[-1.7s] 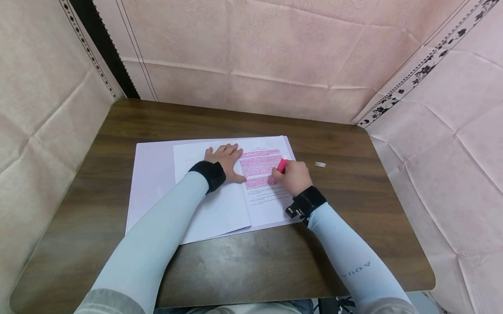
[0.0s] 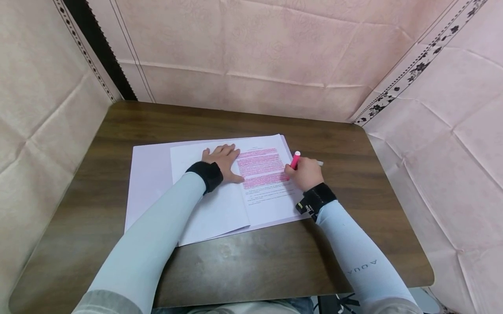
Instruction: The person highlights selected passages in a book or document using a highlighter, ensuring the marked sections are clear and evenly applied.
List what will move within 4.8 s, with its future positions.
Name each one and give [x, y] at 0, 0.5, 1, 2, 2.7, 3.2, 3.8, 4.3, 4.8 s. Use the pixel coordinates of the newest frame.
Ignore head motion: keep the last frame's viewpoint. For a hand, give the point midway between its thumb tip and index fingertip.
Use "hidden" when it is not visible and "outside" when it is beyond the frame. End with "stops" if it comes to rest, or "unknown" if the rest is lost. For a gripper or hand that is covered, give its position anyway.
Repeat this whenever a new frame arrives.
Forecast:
pink highlighter: [294, 162] [294, 162] [258, 170] [255, 171] [263, 170] [272, 168] [280, 167] [285, 166] [290, 165]
right hand: [287, 171] [287, 171] [250, 177] [247, 179] [255, 178] [264, 177] [272, 176] [277, 175] [282, 174]

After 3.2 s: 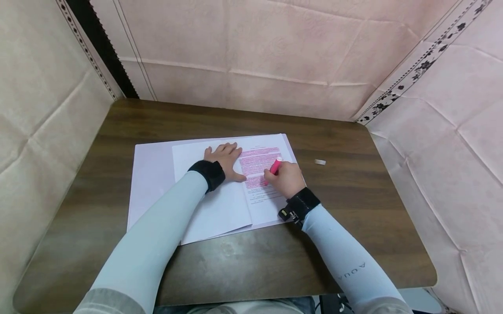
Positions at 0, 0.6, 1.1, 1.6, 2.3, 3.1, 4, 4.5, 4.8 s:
pink highlighter: [274, 167] [282, 166] [287, 165] [292, 164] [294, 164] [324, 169] [314, 174] [313, 169] [313, 169]
right hand: [266, 176] [274, 175] [279, 174] [284, 173] [286, 173] [318, 169] [306, 174] [290, 192] [287, 191]

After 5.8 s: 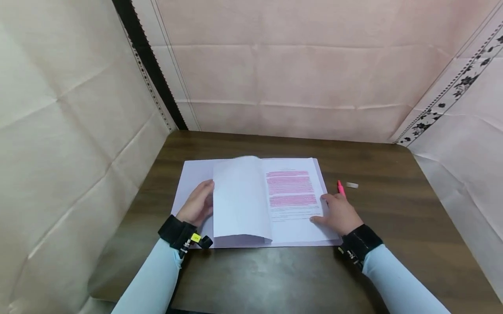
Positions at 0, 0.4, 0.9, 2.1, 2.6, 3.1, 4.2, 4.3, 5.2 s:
lavender folder: [253, 202] [253, 202] [253, 202] [253, 202] [251, 199] hidden [292, 202] [292, 202] [296, 197]
white page with pink highlighting: [240, 199] [245, 192] [285, 189] [292, 200] [292, 200] [292, 200] hidden hidden hidden
left hand: [213, 181] [229, 169] [276, 181] [155, 199] [156, 184] unknown
right hand: [313, 210] [317, 206] [323, 199] [319, 211] [319, 209] [323, 207] [329, 204] [329, 205] [340, 197]

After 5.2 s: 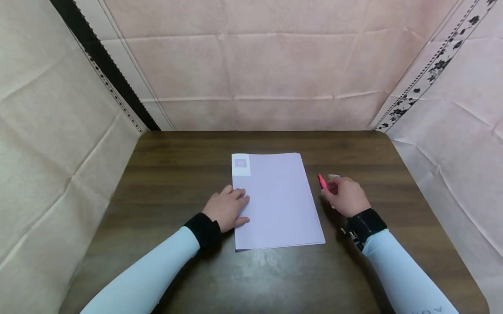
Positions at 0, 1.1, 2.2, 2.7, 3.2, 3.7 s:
pink highlighter: [324, 184] [294, 193] [279, 199] [283, 205] [284, 207] [312, 206]
clear highlighter cap: [333, 175] [333, 175] [306, 193] [304, 201] [305, 202] [318, 185]
left hand: [247, 210] [290, 205] [269, 205] [275, 212] [279, 213] [272, 211]
right hand: [322, 191] [297, 197] [303, 195] [300, 203] [301, 201] [313, 181]

